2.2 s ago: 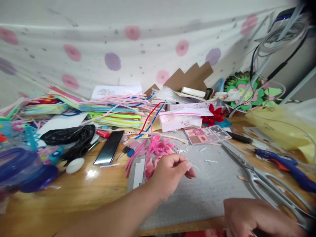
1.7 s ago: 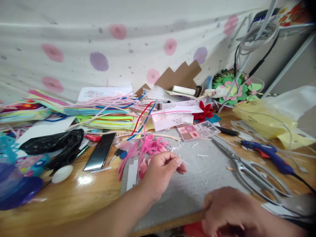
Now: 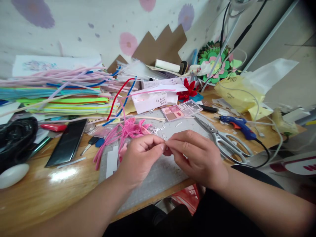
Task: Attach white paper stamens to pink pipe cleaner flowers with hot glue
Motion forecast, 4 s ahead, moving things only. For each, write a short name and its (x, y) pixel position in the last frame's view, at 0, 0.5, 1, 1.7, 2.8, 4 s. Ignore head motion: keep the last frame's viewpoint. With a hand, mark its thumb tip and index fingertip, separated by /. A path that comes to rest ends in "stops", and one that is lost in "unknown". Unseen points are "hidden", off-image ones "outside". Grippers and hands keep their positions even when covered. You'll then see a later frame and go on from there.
small white paper stamen piece: (165, 144) (166, 147) (167, 146) (165, 144) (169, 150) (162, 144)
left hand: (165, 146)/(169, 151) (165, 148)/(170, 153) (165, 150)/(170, 152) (161, 150)/(166, 155) (165, 149)/(167, 155) (158, 145)/(162, 151)
right hand: (175, 149)/(164, 147) (171, 145)/(168, 146) (172, 145)/(166, 143) (174, 144)/(165, 142) (170, 147)/(174, 146) (187, 212)/(190, 221)

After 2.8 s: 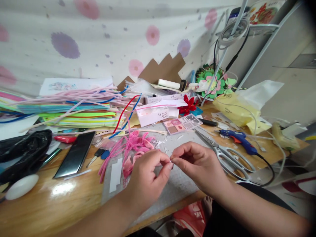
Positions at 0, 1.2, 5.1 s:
small white paper stamen piece: (172, 163) (165, 157) (161, 151)
left hand: (168, 162)/(170, 168) (161, 158)/(165, 164) (164, 149)/(160, 154)
right hand: (173, 160)/(175, 159) (190, 228)/outside unknown

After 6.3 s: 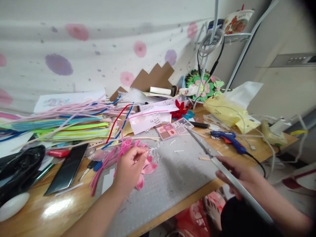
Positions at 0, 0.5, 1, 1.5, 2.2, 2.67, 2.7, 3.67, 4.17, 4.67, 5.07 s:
small white paper stamen piece: (149, 151) (150, 156) (150, 155) (151, 156) (150, 158) (148, 157) (147, 157) (152, 161) stops
thin white paper strip: (179, 151) (179, 151) (179, 151) (176, 151) (154, 159) (153, 159) (154, 159) (159, 169) (157, 173) stops
large silver scissors: (217, 162) (207, 148) (202, 148) (181, 144) stops
blue hot glue gun: (228, 138) (228, 138) (228, 138) (228, 138) (228, 138) (228, 138) (228, 138) (228, 138) (221, 134) (214, 142) (208, 151)
left hand: (147, 152)/(147, 155) (149, 154)/(150, 158) (149, 155)/(151, 160) (150, 156)/(152, 160) (152, 157)/(151, 160) (150, 157)/(146, 162) (150, 156)/(146, 162) (153, 159)/(151, 165) (154, 160)/(152, 165) stops
right hand: (213, 169)/(210, 160) (214, 156)/(212, 149) (213, 154)/(212, 146) (179, 151)/(178, 153) (159, 159)/(159, 161) (157, 161)/(157, 162) (158, 160)/(159, 161) (172, 158)/(174, 163) (221, 137)/(222, 140) unknown

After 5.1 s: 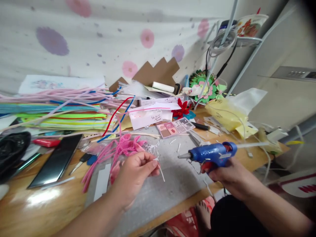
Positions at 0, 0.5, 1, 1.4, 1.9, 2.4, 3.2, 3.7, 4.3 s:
thin white paper strip: (162, 174) (158, 189) stops
blue hot glue gun: (211, 153) (196, 160) (194, 161) (214, 150) (199, 162) (197, 162) (198, 160) (199, 160) (242, 134)
right hand: (208, 173)/(207, 167) (188, 174)/(187, 165) (187, 174)/(185, 166) (202, 163)/(201, 159) (190, 175)/(186, 164) (190, 175)/(189, 168) (190, 174)/(190, 170) (193, 174)/(193, 167) (231, 143)/(230, 142)

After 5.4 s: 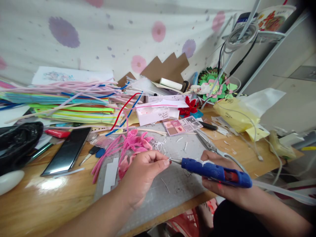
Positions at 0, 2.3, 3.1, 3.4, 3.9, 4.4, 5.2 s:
small white paper stamen piece: (169, 161) (167, 156) (163, 152) (165, 155) (166, 156) (168, 160) (170, 162)
thin white paper strip: (165, 185) (165, 185) (167, 174) (167, 169) (168, 159) (170, 165) (172, 170)
blue hot glue gun: (215, 172) (238, 144) stops
left hand: (170, 161)/(169, 164) (168, 157)/(167, 159) (165, 153)/(163, 156) (167, 155)/(165, 157) (167, 156)/(166, 158) (168, 160)/(168, 164) (170, 163)/(170, 166)
right hand: (202, 180)/(210, 186) (248, 136)/(251, 134) (171, 174)/(170, 178) (173, 160)/(178, 151) (169, 160)/(171, 154) (171, 159)/(168, 159) (171, 158)/(173, 162)

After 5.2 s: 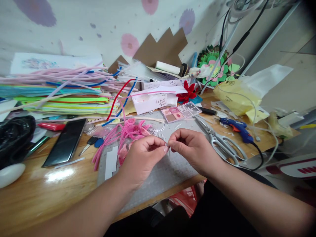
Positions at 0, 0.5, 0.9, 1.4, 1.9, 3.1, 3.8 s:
small white paper stamen piece: (167, 147) (164, 146) (166, 148) (166, 149) (165, 146) (164, 146) (162, 143)
left hand: (168, 147)/(167, 151) (165, 145)/(166, 149) (167, 148)/(166, 151) (168, 149)/(168, 152) (167, 145)/(166, 149) (166, 145)/(163, 149) (164, 142)/(163, 146)
right hand: (168, 142)/(171, 146) (165, 142)/(168, 146) (173, 142)/(170, 145) (181, 140)/(180, 146) (186, 150)/(190, 152) (198, 141)/(200, 149) (207, 154)/(211, 153)

